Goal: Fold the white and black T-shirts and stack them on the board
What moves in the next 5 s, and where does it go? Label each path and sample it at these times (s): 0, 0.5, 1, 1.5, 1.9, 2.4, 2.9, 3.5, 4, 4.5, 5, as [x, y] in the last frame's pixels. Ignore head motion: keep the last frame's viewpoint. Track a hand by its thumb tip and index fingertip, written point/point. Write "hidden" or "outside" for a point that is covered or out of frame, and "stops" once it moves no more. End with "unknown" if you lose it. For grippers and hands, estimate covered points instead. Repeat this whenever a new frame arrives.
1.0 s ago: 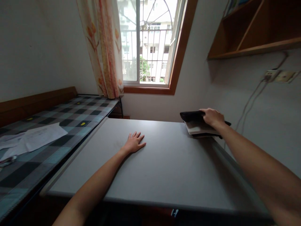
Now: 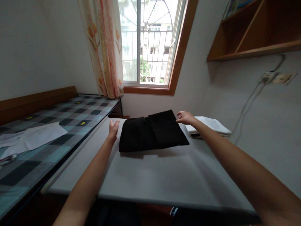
black T-shirt with pink lettering: [153, 132] [149, 139] [142, 140] [140, 142] [141, 138] [151, 123] [152, 133] [146, 145] [110, 130] [106, 140] [102, 139]
white T-shirt: [211, 125] [211, 125] [211, 125] [211, 125] [211, 125] [211, 125] [211, 125] [211, 125] [204, 124] [199, 124] [169, 130]
right hand: [173, 120]/[174, 116] [153, 141]/[151, 140] [157, 130]/[154, 130] [145, 135]/[145, 134] [147, 128]/[147, 129] [186, 95]/[183, 97] [164, 93]/[163, 99] [147, 123]/[141, 124] unknown

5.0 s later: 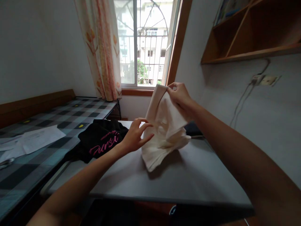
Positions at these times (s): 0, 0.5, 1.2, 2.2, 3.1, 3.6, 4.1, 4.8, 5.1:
white T-shirt: [163, 130] [153, 148] [144, 142] [165, 133] [139, 122] [127, 117] [118, 123] [101, 135] [101, 135]
plain black T-shirt: [194, 129] [194, 129] [194, 129] [194, 129] [194, 129] [194, 129] [199, 128] [160, 116] [159, 125]
left hand: [152, 134]/[153, 128] [145, 146]/[145, 143] [151, 115]/[151, 113] [144, 123]/[144, 123] [129, 127]/[131, 124] [115, 86]/[113, 85] unknown
right hand: [166, 87]/[166, 88] [173, 123]/[172, 120] [158, 107]/[155, 108] unknown

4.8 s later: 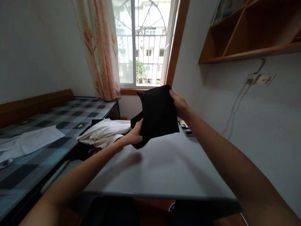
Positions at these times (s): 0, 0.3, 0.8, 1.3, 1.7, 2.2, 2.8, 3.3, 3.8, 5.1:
plain black T-shirt: [158, 115] [157, 123] [154, 141] [149, 140] [152, 125] [145, 128] [135, 121] [113, 132] [103, 131] [94, 134]
black T-shirt with yellow and white print: [187, 129] [187, 129] [187, 129] [187, 129] [187, 129] [187, 129] [187, 129] [193, 127] hidden [146, 141]
left hand: [148, 135]/[148, 120] [146, 133]/[146, 128] [135, 115]/[133, 118] [127, 113]/[126, 113] [150, 130]/[146, 116] [133, 110]/[137, 108] [126, 96]/[124, 92] [116, 123]/[113, 122] [126, 121]/[125, 125] [145, 110]/[143, 114]
right hand: [167, 90]/[161, 94] [174, 98]/[170, 101] [171, 133]/[169, 131] [160, 122]/[160, 127] [155, 83]/[153, 90] [165, 97]/[169, 105] [167, 96]/[163, 98] [191, 132]/[189, 125] unknown

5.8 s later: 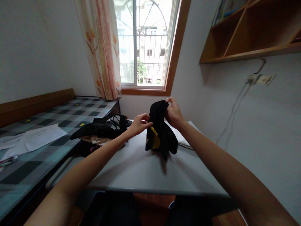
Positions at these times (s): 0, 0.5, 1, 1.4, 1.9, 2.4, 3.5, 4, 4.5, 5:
black T-shirt with yellow and white print: [160, 131] [160, 128] [151, 133] [111, 130] [111, 143] [116, 151] stops
white T-shirt: [185, 136] [185, 136] [185, 136] [185, 136] [179, 134] [154, 137] [152, 133] [147, 129] [147, 116] [124, 124]
left hand: [156, 124]/[151, 122] [116, 111]/[115, 109] [152, 119]/[153, 108] [99, 99]/[101, 92] [118, 124]/[116, 115] [155, 126]/[154, 118] [148, 119]/[144, 121] [157, 101]/[155, 100] [139, 86]/[138, 85] unknown
right hand: [161, 101]/[168, 101] [197, 102]/[203, 101] [162, 91]/[162, 90] [173, 128]/[175, 126] [174, 122]/[177, 125] [169, 99]/[166, 100] [181, 110]/[183, 110] [159, 110]/[163, 111] [169, 86]/[166, 87] [169, 113]/[169, 114]

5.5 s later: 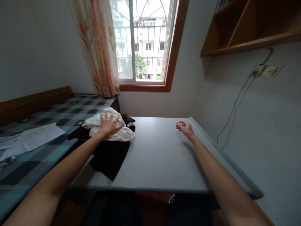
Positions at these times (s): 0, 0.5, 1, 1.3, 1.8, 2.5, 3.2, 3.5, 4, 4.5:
white T-shirt: [111, 126] [109, 126] [109, 126] [109, 126] [109, 126] [106, 124] [129, 114] [146, 128] [156, 134] [157, 139]
left hand: [123, 126]/[119, 116] [149, 130]/[147, 122] [155, 142]/[152, 133] [155, 141]/[151, 133] [154, 141]/[151, 133] [135, 124]/[135, 121] [135, 100]/[130, 102] [155, 100]/[151, 111] [138, 116]/[134, 120] [155, 159]/[157, 154]
right hand: [177, 123]/[177, 125] [180, 131]/[178, 133] [171, 135]/[174, 130] unknown

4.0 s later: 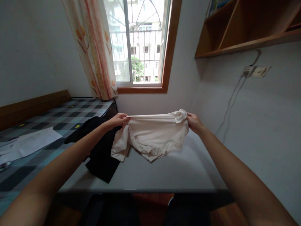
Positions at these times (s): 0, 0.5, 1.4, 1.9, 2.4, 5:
white T-shirt: [151, 135] [153, 140] [152, 142] [161, 159] [165, 136] [174, 164]
left hand: [133, 118]/[130, 122] [150, 159]/[153, 155] [158, 127]/[163, 126] [167, 150]/[174, 150] [145, 118]/[143, 120] [142, 128]/[140, 128]
right hand: [180, 114]/[180, 114] [178, 127]/[175, 127] [170, 129]/[169, 132] [183, 158]/[184, 159] [194, 120]/[194, 117] [192, 131]/[196, 132]

